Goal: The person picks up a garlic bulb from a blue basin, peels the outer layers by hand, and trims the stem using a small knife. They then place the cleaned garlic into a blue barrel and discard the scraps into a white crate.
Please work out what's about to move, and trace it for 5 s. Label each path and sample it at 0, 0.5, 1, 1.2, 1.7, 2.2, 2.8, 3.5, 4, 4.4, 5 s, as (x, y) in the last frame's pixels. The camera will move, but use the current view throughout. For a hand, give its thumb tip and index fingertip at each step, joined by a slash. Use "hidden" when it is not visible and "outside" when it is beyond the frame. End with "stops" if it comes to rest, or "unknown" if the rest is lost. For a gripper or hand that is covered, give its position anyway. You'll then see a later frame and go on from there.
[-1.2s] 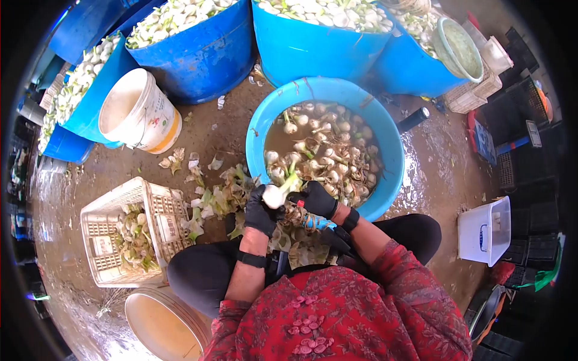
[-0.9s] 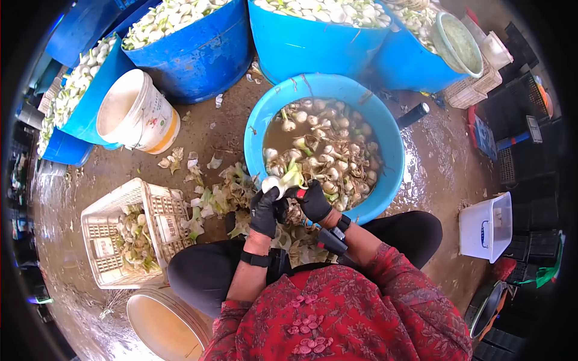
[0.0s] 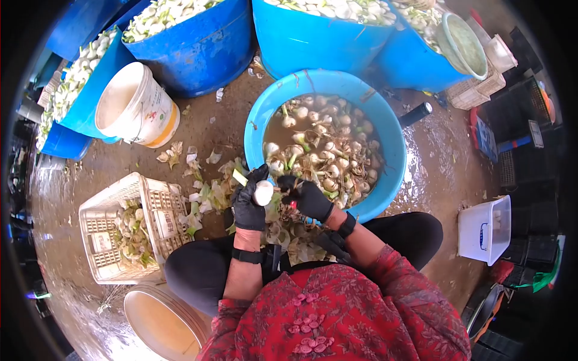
white garlic bulb with green stem: (262, 192) (272, 204) (268, 197) (250, 191) (266, 205) (264, 201) (257, 186) (287, 86) (311, 20) hidden hidden
small red-handled knife: (293, 205) (297, 203) (304, 211) (298, 239) (295, 208) (294, 205) (297, 237) (287, 182) (342, 48) (323, 101) (298, 169)
left hand: (250, 182)/(260, 170) (268, 186)/(279, 180) (250, 183)/(260, 179) (232, 182)/(246, 173) (255, 184)/(274, 173) (251, 183)/(270, 173) (239, 182)/(250, 177) (288, 195)/(280, 191) (287, 185)/(286, 184) (294, 190)/(296, 192) (268, 178)/(269, 180)
right hand: (286, 202)/(282, 184) (285, 207)/(283, 198) (292, 215)/(289, 209) (289, 243)/(282, 234) (281, 208)/(278, 196) (281, 199)/(279, 193) (288, 238)/(280, 233) (281, 183)/(284, 175) (332, 54)/(329, 50) (276, 162)/(286, 157) (291, 169)/(290, 154)

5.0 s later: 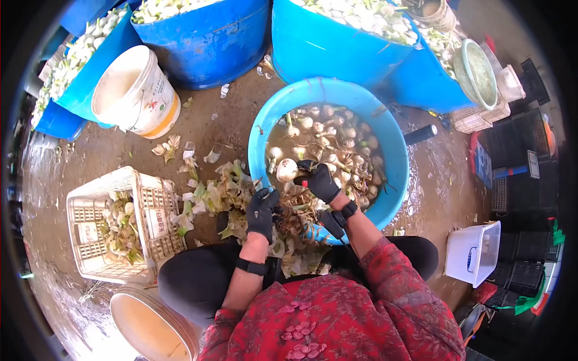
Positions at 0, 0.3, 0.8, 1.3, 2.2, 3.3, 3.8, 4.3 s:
white garlic bulb with green stem: (287, 171) (284, 197) (285, 218) (285, 207) (281, 208) (254, 197) (276, 216) (365, 21)
small red-handled knife: (304, 183) (309, 206) (323, 208) (303, 202) (306, 213) (300, 236) (334, 171) (376, 75)
left hand: (274, 191)/(274, 192) (276, 194)/(281, 188) (282, 205)/(286, 204) (301, 217)/(281, 199) (270, 200)/(285, 200) (239, 194)/(248, 185) (262, 202)/(270, 197) (242, 192)/(242, 194)
right hand: (297, 182)/(297, 167) (303, 205)/(299, 188) (315, 205)/(311, 199) (296, 195)/(292, 208) (297, 211)/(295, 203) (297, 238)/(299, 231) (276, 228)/(275, 206) (363, 67)/(351, 60)

